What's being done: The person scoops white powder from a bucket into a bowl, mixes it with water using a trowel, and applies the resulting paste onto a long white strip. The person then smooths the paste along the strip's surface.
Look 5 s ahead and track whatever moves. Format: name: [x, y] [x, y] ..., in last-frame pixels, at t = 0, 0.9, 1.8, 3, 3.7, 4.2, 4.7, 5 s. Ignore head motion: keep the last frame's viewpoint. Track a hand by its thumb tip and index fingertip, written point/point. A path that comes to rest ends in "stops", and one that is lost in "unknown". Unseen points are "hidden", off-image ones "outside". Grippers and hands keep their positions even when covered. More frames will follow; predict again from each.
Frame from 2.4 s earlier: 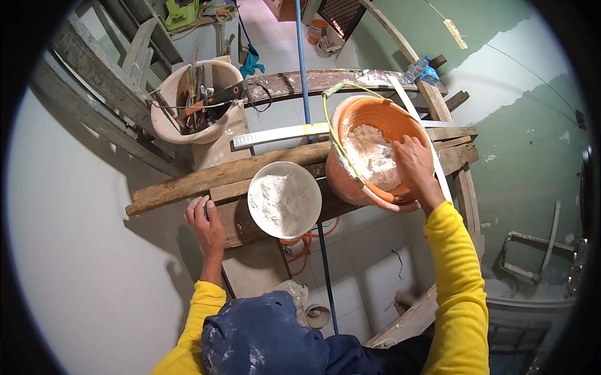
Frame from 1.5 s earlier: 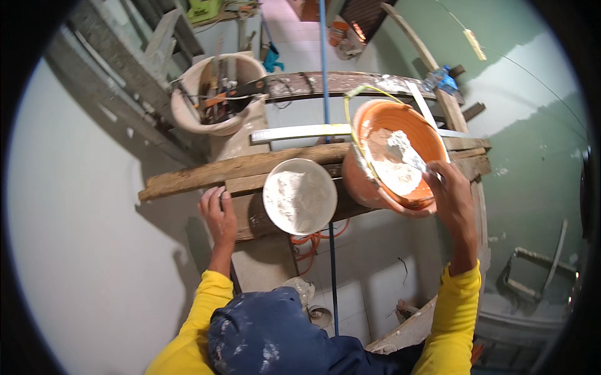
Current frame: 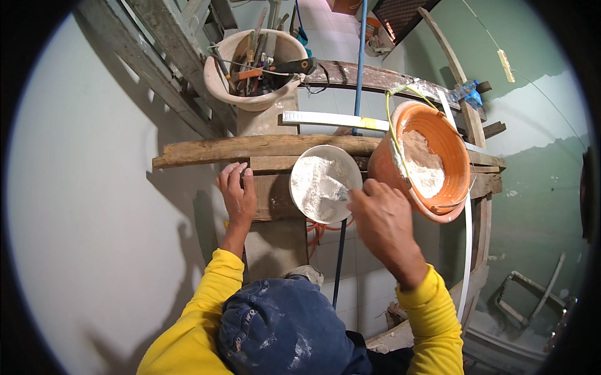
metal putty knife: [340, 190] [420, 170] [440, 173] [354, 190] [448, 172] [422, 165] [427, 158] [444, 166]
right hand: [358, 202]/[364, 198] [425, 173]/[423, 166] [452, 196]/[454, 187] [364, 212]/[370, 210] [463, 179]/[462, 179] [431, 168]/[429, 167] [435, 172]/[437, 161] [453, 187]/[456, 176]

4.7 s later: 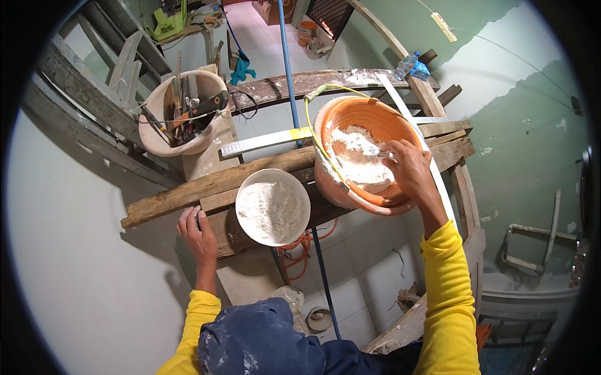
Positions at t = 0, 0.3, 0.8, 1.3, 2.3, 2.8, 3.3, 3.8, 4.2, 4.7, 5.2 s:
metal putty knife: [374, 150] [389, 155] [294, 206] [286, 191] [314, 233] [326, 224] [386, 187] [367, 155] [360, 152] [382, 155] [283, 219]
left hand: [201, 214]/[198, 208] [203, 212]/[199, 207] [204, 212]/[200, 207] [204, 213]/[200, 207] [237, 197]/[237, 189] [239, 196]/[238, 188] [232, 199]/[232, 192] [200, 207]/[199, 199] stops
right hand: [387, 162]/[385, 149] [405, 173]/[406, 161] [308, 219]/[309, 211] [307, 212]/[309, 206] [324, 239]/[321, 247] [338, 246]/[338, 240] [397, 206]/[398, 191] [381, 154]/[378, 150] [373, 160]/[374, 151] [398, 172]/[399, 161] [306, 230]/[304, 224]

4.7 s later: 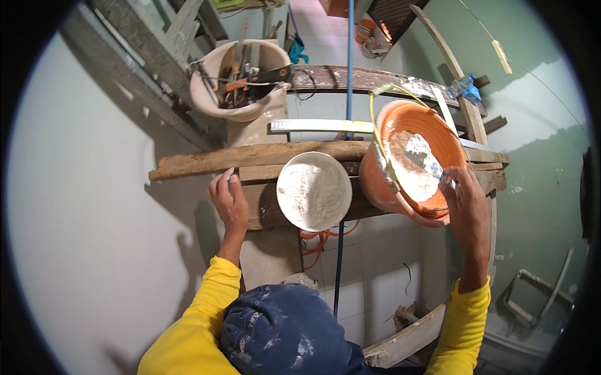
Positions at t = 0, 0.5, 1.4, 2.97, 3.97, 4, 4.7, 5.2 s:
metal putty knife: [432, 166] [323, 205] [353, 212] [401, 179] [318, 173] [316, 174] [338, 202] [415, 163]
right hand: [443, 186]/[446, 175] [343, 222]/[342, 215] [380, 228]/[382, 221] [421, 204]/[424, 192] [341, 182]/[341, 182] [340, 181]/[341, 182] [365, 216]/[369, 216] [423, 173]/[427, 172]

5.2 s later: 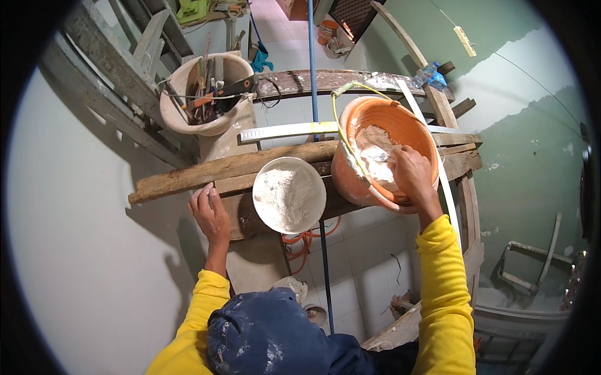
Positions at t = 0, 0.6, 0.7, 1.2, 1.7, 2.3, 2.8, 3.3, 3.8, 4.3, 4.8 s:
metal putty knife: [383, 156] [396, 154] [400, 158] [328, 215] [324, 209] [315, 212] [387, 153] [377, 162] [366, 188] [320, 199] [321, 210]
left hand: [213, 192]/[210, 185] [212, 193]/[209, 186] [212, 192]/[209, 187] [212, 192]/[209, 185] [211, 193]/[209, 186] [213, 193]/[210, 186] [210, 194]/[207, 187] [212, 193]/[209, 186] [211, 194]/[208, 187] [217, 192]/[216, 185] [257, 178]/[258, 174]
right hand: [392, 164]/[397, 162] [407, 166]/[409, 158] [412, 173]/[414, 164] [349, 234]/[348, 220] [349, 228]/[345, 214] [343, 232]/[338, 218] [400, 178]/[404, 167] [381, 166]/[384, 161] [385, 211]/[385, 199] [332, 224]/[336, 211] [305, 232]/[314, 223]

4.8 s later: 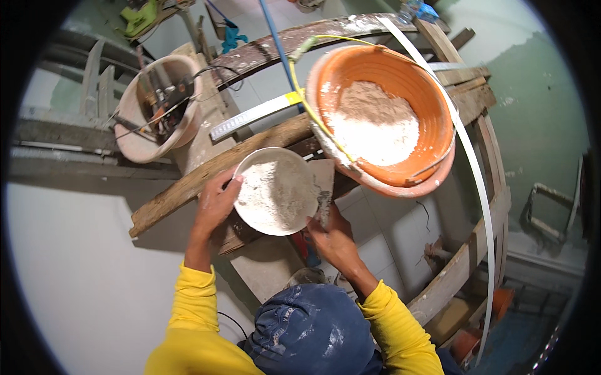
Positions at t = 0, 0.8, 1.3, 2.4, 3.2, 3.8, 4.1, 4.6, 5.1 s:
white mixing bowl: [275, 191] [427, 282] [435, 305] [430, 306] stops
metal putty knife: [322, 192] [461, 260] [458, 292] [441, 311] [431, 315] [437, 314] [442, 307] [443, 311] [430, 311]
left hand: [241, 177]/[242, 168] [399, 284]/[396, 261] [424, 297]/[420, 293] [416, 311]/[415, 293] [414, 310]/[417, 293] [414, 311]/[416, 292] [415, 308]/[415, 294] [419, 304]/[416, 297] [416, 303]/[414, 296]
right hand: [308, 222]/[317, 208] [443, 296]/[449, 285] [444, 312]/[446, 305] [434, 324]/[435, 319] [435, 323]/[434, 319] [439, 322]/[438, 319] [441, 321]/[441, 315] [442, 320]/[442, 316] [438, 321]/[437, 316]

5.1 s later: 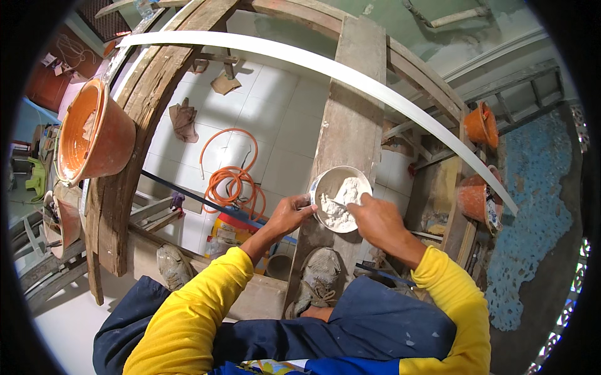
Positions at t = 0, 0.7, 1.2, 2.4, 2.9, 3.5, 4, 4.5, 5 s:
metal putty knife: [338, 203] [351, 206] [351, 203] [340, 217] [361, 189] [352, 207] [342, 210] [338, 205] [336, 203]
right hand: [362, 209]/[358, 203] [366, 215]/[366, 213] [363, 208]/[363, 205] [358, 218]/[356, 212] [377, 201]/[372, 198] [366, 207]/[368, 207] [356, 208]/[358, 208] stops

